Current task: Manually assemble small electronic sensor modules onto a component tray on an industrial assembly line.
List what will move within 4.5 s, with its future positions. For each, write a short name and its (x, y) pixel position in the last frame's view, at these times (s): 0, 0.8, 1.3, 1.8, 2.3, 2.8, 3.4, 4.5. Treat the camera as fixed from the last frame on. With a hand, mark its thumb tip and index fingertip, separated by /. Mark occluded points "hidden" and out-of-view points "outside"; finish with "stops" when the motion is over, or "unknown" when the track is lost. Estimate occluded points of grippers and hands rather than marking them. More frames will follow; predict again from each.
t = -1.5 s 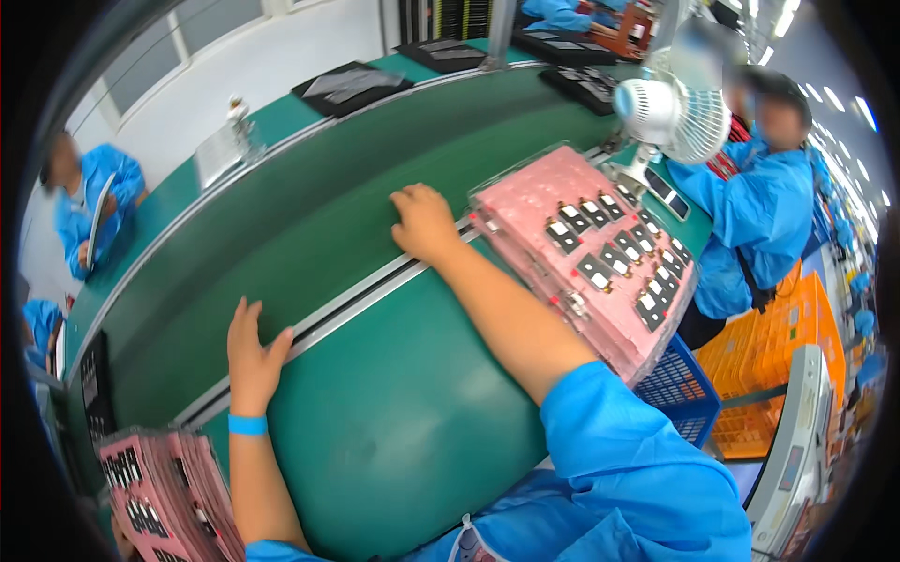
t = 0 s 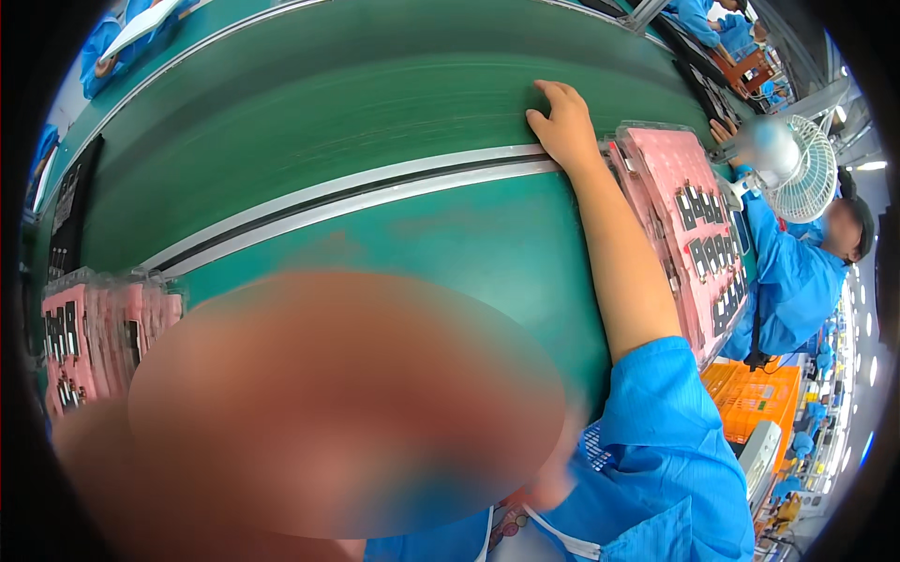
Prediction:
left hand: (360, 561)/(258, 348) (380, 559)/(242, 331) outside/(157, 399) unknown
right hand: (532, 112)/(538, 84) (537, 110)/(542, 82) (533, 110)/(539, 83) (526, 113)/(530, 86) (518, 113)/(527, 85) (505, 112)/(506, 98) (510, 110)/(513, 95) (513, 115)/(511, 99)

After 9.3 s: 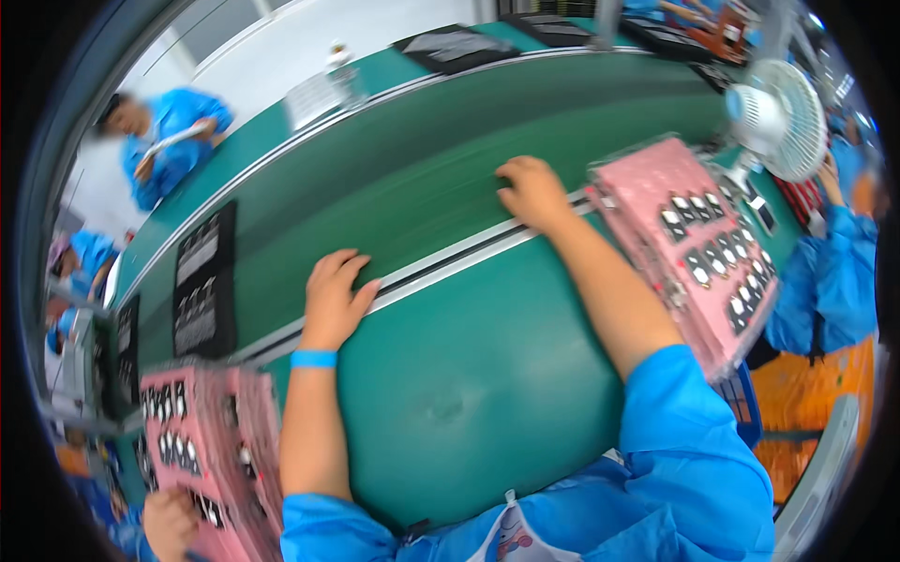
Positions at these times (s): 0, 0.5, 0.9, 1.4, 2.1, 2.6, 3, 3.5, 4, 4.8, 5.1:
black foam tray: (205, 284) (205, 284) (205, 284) (205, 284) (209, 266) (324, 230) (445, 355) (481, 407) stops
keypad circuit board: hidden (181, 267) (181, 267) (181, 267) (190, 249) (358, 202) (471, 307) (507, 351) stops
keypad circuit board: hidden hidden hidden hidden hidden (298, 295) (353, 359) (382, 398) (382, 384) (395, 381) (382, 365)
keypad circuit board: hidden hidden hidden hidden hidden (332, 196) (483, 312) (526, 376) stops
keypad circuit board: hidden hidden hidden hidden hidden (280, 288) (372, 397) (401, 442) stops
left hand: (375, 284)/(365, 259) (377, 281)/(364, 258) (375, 278)/(359, 255) (323, 255)/(304, 252) (249, 254)/(248, 262) (355, 267)/(348, 265) (453, 449)/(454, 424) (470, 477)/(461, 446) (404, 398)/(391, 361) (410, 392)/(399, 370) (401, 393)/(390, 348)
right hand: (509, 189)/(504, 173) (513, 188)/(510, 172) (515, 187)/(511, 171) (512, 188)/(509, 171) (507, 183)/(506, 167) (513, 164)/(512, 144) (489, 227)/(470, 190) (527, 335)/(494, 299) (533, 342)/(513, 314) (526, 337)/(506, 310) (534, 343)/(516, 310)

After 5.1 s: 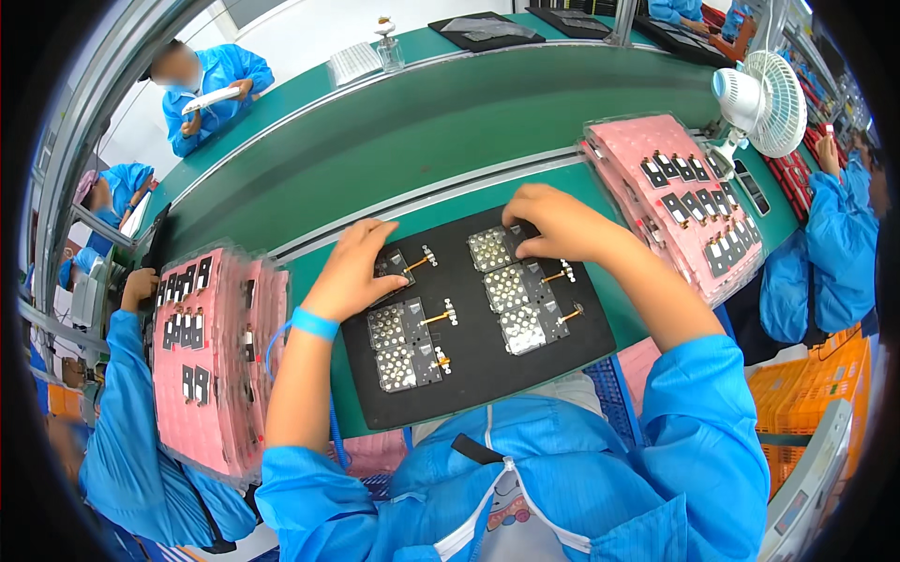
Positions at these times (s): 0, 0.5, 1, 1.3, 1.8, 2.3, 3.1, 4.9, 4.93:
keypad circuit board: (397, 323) (409, 319) (419, 327) (422, 326) (405, 326) stops
small black display module: (654, 173) (654, 173) (654, 173) (654, 173) (656, 172) (618, 137) (419, 226) (408, 242) (407, 241)
left hand: (402, 288)/(399, 247) (414, 343)/(410, 305) (419, 344)/(411, 320) (420, 344)/(416, 310) (401, 322)/(395, 272) (398, 290)/(391, 254) (409, 276)/(398, 254) stops
right hand: (524, 258)/(510, 226) (542, 304)/(516, 271) (538, 304)/(524, 275) (540, 306)/(520, 269) (646, 181)/(659, 175) (608, 153)/(613, 152) (415, 248)/(422, 236) (427, 247)/(424, 233) (427, 247)/(423, 232)

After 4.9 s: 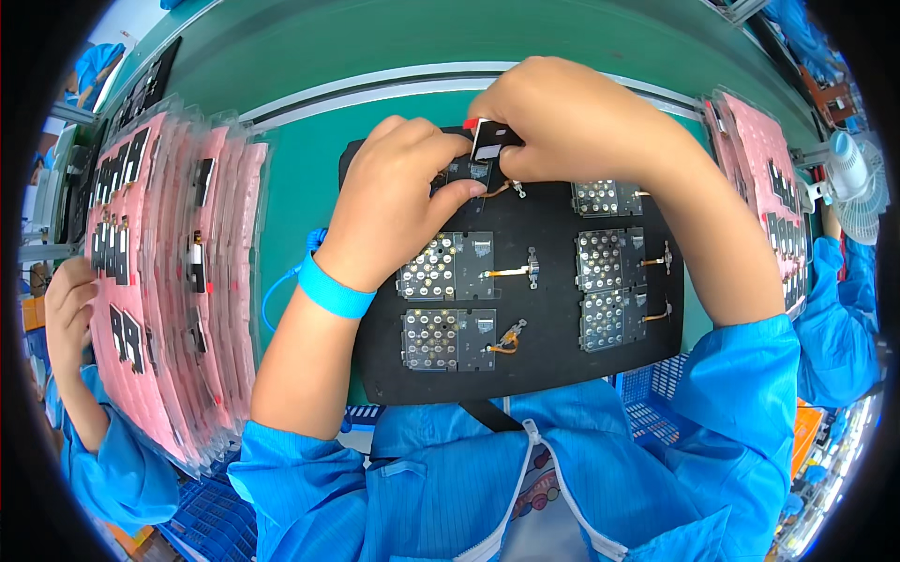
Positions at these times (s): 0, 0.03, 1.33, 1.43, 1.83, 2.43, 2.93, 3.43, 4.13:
keypad circuit board: (461, 173) (461, 172) (443, 188) (435, 182) stops
keypad circuit board: (446, 267) (446, 267) (446, 267) (457, 265) (473, 263) (468, 258) (468, 259) (467, 258) (467, 268)
small black display module: hidden hidden (772, 185) (775, 186) (773, 181) (753, 126) (525, 215) (505, 223) (480, 228)
left hand: (469, 190)/(461, 151) (470, 190)/(461, 152) (446, 207)/(437, 158) (442, 250)/(433, 212) (454, 287)/(474, 235) (460, 275)/(471, 231) (468, 271)/(470, 233) (471, 271)/(472, 227) (470, 259)/(455, 237)
right hand: (512, 155)/(510, 131) (512, 155)/(510, 129) (762, 169)/(772, 171) (761, 174)/(770, 175) (767, 173)/(776, 178) (745, 112)/(744, 109) (502, 236)/(500, 220) stops

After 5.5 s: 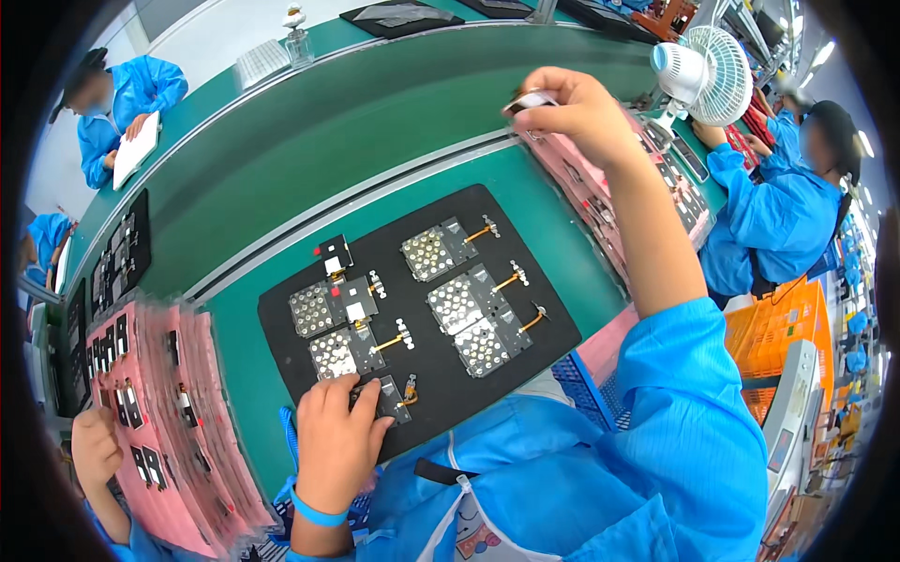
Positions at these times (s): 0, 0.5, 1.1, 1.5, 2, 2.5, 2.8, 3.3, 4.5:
small black display module: (532, 103) (406, 295) (396, 371) (393, 369) (384, 374) (390, 362) stops
small black display module: hidden (632, 150) (632, 150) (632, 150) (632, 150) (632, 150) (634, 143) (637, 137) (471, 205)
left hand: (382, 424)/(372, 385) (387, 422)/(374, 383) (397, 407)/(382, 384) (397, 405)/(382, 381) (396, 404)/(380, 387) (396, 394)/(382, 380) (382, 409)/(364, 380) (436, 291)/(424, 261) (455, 253)/(444, 232)
right hand: (517, 121)/(524, 110) (401, 315)/(397, 302) (409, 380)/(393, 372) (405, 376)/(396, 366) (403, 380)/(396, 367) (418, 366)/(395, 338) (569, 97)/(576, 91) (630, 135)/(643, 136) (468, 220)/(460, 214)

